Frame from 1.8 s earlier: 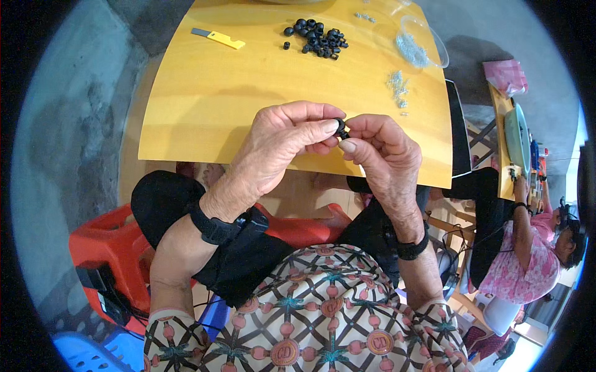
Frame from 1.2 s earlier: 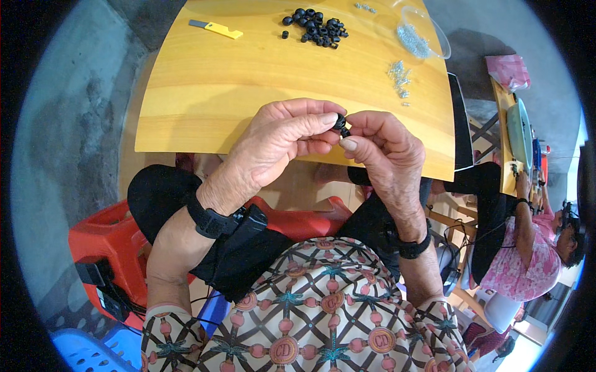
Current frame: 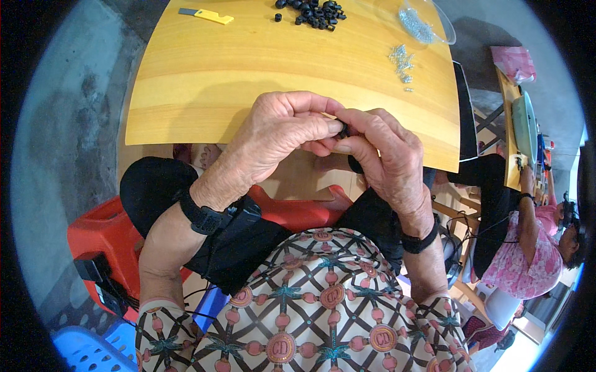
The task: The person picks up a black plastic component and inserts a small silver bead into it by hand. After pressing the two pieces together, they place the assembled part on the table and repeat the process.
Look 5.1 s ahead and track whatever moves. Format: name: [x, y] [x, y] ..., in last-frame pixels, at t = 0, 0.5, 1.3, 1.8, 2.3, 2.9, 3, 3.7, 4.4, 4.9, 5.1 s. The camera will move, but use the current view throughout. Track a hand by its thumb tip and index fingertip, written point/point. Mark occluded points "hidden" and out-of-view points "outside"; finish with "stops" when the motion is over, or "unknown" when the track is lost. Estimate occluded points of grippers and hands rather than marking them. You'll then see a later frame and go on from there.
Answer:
black round plastic cap: [341, 127] [341, 121] [341, 124] [339, 113] [337, 103] [335, 95] stops
small black plastic cylinder: [343, 135] [342, 126] hidden hidden [338, 109] [339, 104] [339, 104] [343, 104] hidden hidden hidden
left hand: [334, 122]/[341, 114] [333, 114]/[339, 108] [338, 119]/[336, 125] [338, 111]/[333, 127] [336, 95]/[334, 114] [330, 88]/[332, 109] [328, 87]/[332, 107] [331, 91]/[333, 105] [338, 101]/[339, 114] [340, 102]/[347, 118] [338, 94]/[344, 111]
right hand: [342, 144]/[344, 111] [341, 135]/[343, 110] [339, 136]/[343, 109] [331, 125]/[337, 102] [328, 122]/[339, 94] [336, 115]/[346, 102] [340, 113]/[344, 103] [352, 98]/[349, 92] [346, 105]/[341, 93] [352, 100]/[328, 90] [353, 92]/[327, 85]

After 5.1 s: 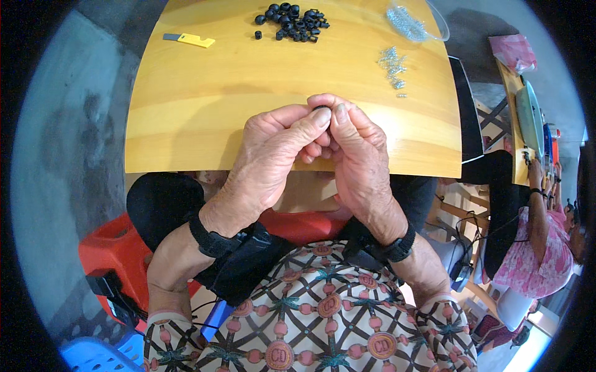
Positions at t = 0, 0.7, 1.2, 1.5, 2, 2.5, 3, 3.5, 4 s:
black round plastic cap: [322, 112] [316, 113] [321, 112] [314, 106] [307, 114] [307, 121] [310, 115] [308, 124] [320, 133]
left hand: [323, 112]/[332, 128] [316, 114]/[321, 127] [325, 114]/[332, 134] [311, 107]/[316, 124] [311, 118]/[311, 131] [314, 122]/[313, 140] [313, 113]/[319, 130] [310, 124]/[310, 139] [314, 124]/[313, 154]
right hand: [338, 107]/[312, 102] [327, 117]/[310, 104] [324, 114]/[307, 107] [324, 105]/[309, 98] [312, 122]/[306, 109] [313, 136]/[310, 115] [316, 125]/[310, 107] [311, 143]/[308, 112] [319, 153]/[319, 119]

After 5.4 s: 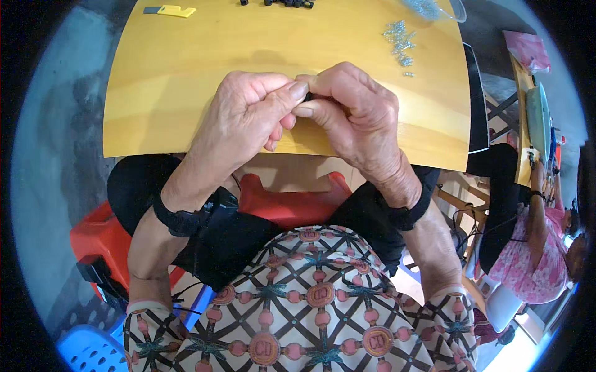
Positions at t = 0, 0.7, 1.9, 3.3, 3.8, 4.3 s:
left hand: [304, 84]/[299, 116] [303, 95]/[297, 109] [296, 102]/[296, 88] [289, 106]/[287, 96] [289, 101]/[288, 94] [302, 97]/[290, 97]
right hand: [301, 108]/[310, 92] [307, 103]/[311, 81] [303, 97]/[311, 98] [292, 99]/[305, 94] [294, 95]/[308, 92] [290, 38]/[287, 25]

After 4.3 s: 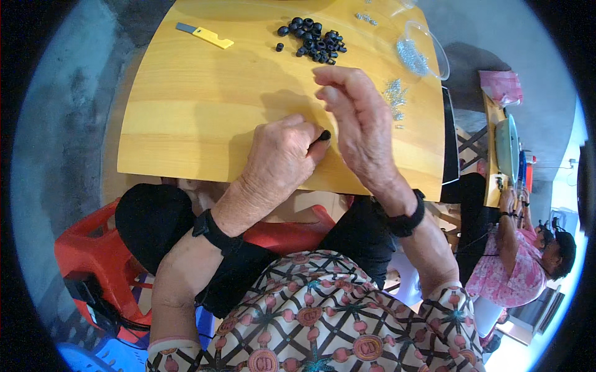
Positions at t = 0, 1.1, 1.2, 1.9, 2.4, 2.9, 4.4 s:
black round plastic cap: [324, 136] hidden hidden [365, 181] [374, 182] [370, 178] [358, 205]
left hand: [322, 143]/[312, 141] [316, 156]/[314, 151] [316, 153]/[314, 148] [360, 173]/[349, 192] [374, 170]/[363, 192] [371, 173]/[362, 184] [357, 202]/[351, 207]
right hand: [325, 94]/[324, 81] [287, 93]/[270, 95] [288, 90]/[270, 95] [360, 198]/[361, 171] [370, 198]/[372, 167] [366, 191]/[373, 174] [360, 217]/[364, 216]

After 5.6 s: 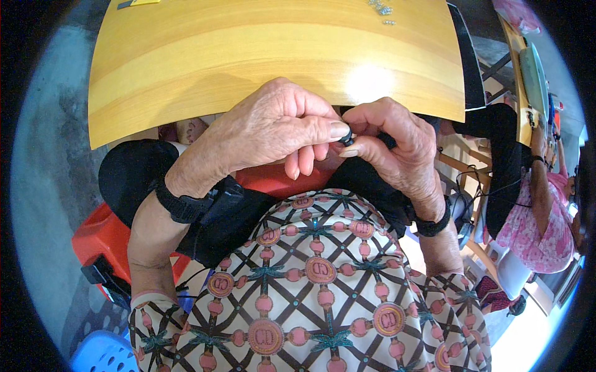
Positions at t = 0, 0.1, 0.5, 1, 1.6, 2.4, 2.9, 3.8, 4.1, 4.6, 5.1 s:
left hand: [345, 129]/[330, 151] [345, 132]/[330, 155] [346, 127]/[328, 148] [345, 122]/[326, 145] [346, 129]/[336, 147] outside outside outside outside outside [248, 2]/outside
right hand: [342, 151]/[353, 123] [342, 154]/[352, 125] [346, 151]/[352, 124] [339, 147]/[347, 118] [344, 146]/[353, 124] [484, 82]/[482, 75] [397, 34]/[401, 25] [392, 59]/[399, 58] [392, 58]/[399, 58] [393, 57]/[402, 58] [391, 57]/[397, 57]

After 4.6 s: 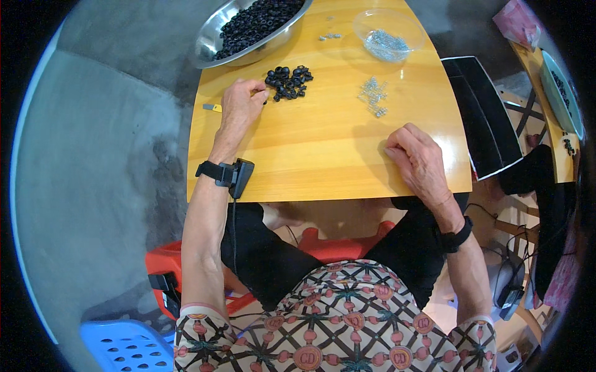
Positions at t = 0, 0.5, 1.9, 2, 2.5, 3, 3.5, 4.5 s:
small black plastic cylinder: [264, 101] [294, 114] [309, 127] stops
black round plastic cap: hidden hidden [283, 109] [288, 120] [319, 169] [353, 211] [344, 225] [294, 225]
small silver spring: hidden hidden hidden hidden hidden [367, 226] [339, 228] [293, 231]
left hand: [264, 92]/[259, 85] [292, 118]/[291, 111] [282, 108]/[286, 103] [280, 119]/[288, 113] [308, 168]/[320, 157] [343, 211]/[353, 197] [335, 229]/[343, 213] [278, 225]/[292, 216]
right hand: [393, 149]/[399, 148] [392, 149]/[396, 148] [387, 144]/[392, 142] [387, 143]/[393, 142] [388, 159]/[393, 156] [370, 226]/[379, 219] [353, 238]/[364, 234] [319, 135]/[328, 123]

